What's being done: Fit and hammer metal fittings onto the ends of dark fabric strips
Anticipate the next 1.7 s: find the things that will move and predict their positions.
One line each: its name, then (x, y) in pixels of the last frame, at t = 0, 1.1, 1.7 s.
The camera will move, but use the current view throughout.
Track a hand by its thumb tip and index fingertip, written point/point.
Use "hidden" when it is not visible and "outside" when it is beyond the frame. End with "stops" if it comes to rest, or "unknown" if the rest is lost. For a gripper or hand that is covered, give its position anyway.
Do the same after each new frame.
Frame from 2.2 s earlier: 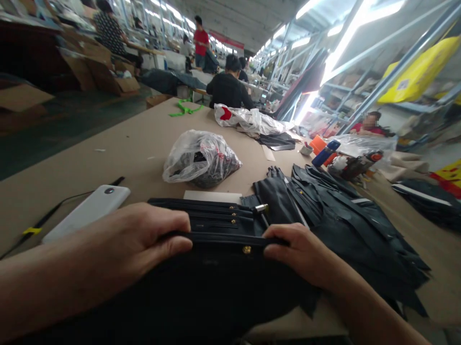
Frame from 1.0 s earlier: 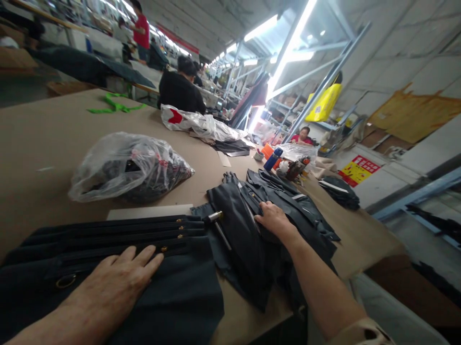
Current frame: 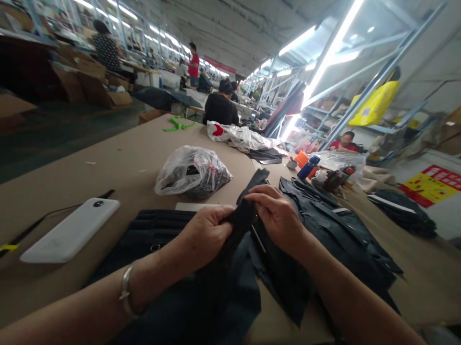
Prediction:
dark fabric panel with zipper: (230, 249) (170, 322) (169, 307)
right hand: (256, 205)/(243, 201) (233, 269)/(228, 263) (232, 240)/(234, 247)

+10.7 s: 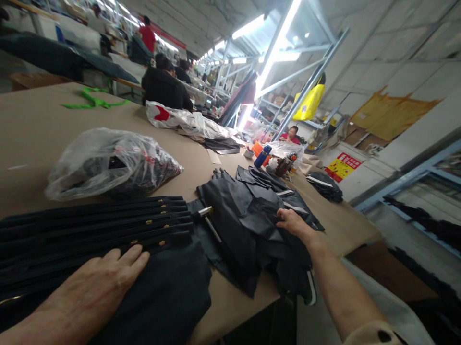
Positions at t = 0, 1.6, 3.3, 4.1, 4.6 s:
dark fabric panel with zipper: (277, 240) (245, 212) outside (137, 308) (144, 300)
left hand: (114, 269)/(148, 257) (154, 270)/(185, 253) outside (121, 277)/(154, 263) (125, 280)/(153, 263)
right hand: (279, 225)/(277, 217) (270, 195)/(268, 197) (161, 288)/(173, 297) (169, 249)/(172, 246) (264, 222)/(250, 211)

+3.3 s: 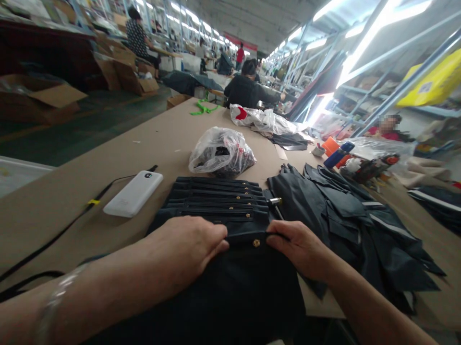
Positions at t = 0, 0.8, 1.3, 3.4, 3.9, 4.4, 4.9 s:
dark fabric panel with zipper: (209, 292) (234, 250) (237, 247) hidden hidden hidden hidden
dark fabric panel with zipper: hidden hidden hidden hidden hidden (275, 326) (208, 270)
left hand: (226, 247)/(214, 255) (227, 226)/(241, 225) (228, 229)/(241, 225) unknown
right hand: (267, 240)/(274, 250) (253, 219)/(254, 217) (344, 224)/(326, 209) unknown

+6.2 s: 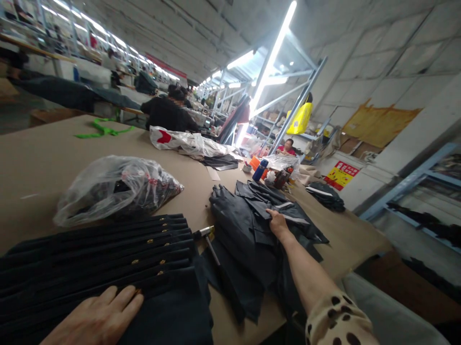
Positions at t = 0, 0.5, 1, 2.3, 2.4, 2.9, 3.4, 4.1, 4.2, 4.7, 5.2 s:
dark fabric panel with zipper: hidden hidden (251, 246) (216, 259) (201, 270) hidden hidden outside outside outside outside
dark fabric panel with zipper: hidden hidden hidden hidden hidden hidden hidden (250, 241) (250, 241) (250, 241) (257, 231)
right hand: (274, 218)/(265, 209) (262, 274)/(244, 255) (251, 225)/(252, 220) (230, 218)/(226, 215) (224, 221)/(219, 217) (190, 248)/(181, 228) outside (168, 287)/(178, 293) (167, 288)/(177, 293) (241, 244)/(236, 233) (245, 245)/(244, 230)

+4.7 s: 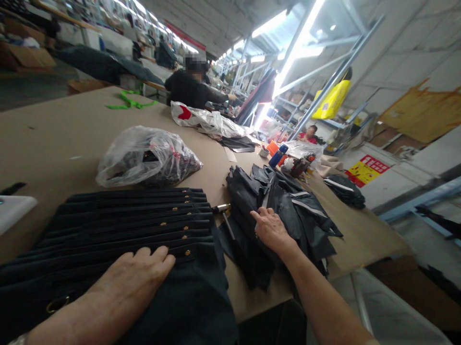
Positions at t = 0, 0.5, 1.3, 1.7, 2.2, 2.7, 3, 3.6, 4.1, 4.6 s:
dark fabric panel with zipper: (274, 213) (276, 213) (269, 216) (262, 232) (268, 229) (291, 232) hidden hidden hidden hidden
left hand: (148, 267)/(171, 268) (151, 267)/(172, 267) (150, 275)/(172, 266) (154, 273)/(171, 266) (151, 278)/(170, 267) (179, 257)/(189, 264) (209, 262)/(218, 260) (181, 278)/(198, 261) (175, 233)/(159, 249) (181, 217)/(187, 216)
right hand: (257, 223)/(253, 213) (260, 224)/(260, 211) (269, 213)/(270, 222) (267, 205)/(260, 200) (267, 208)/(258, 208) (286, 187)/(278, 178) (229, 228)/(218, 192) (192, 252)/(179, 211) (280, 192)/(277, 188) (203, 238)/(190, 224)

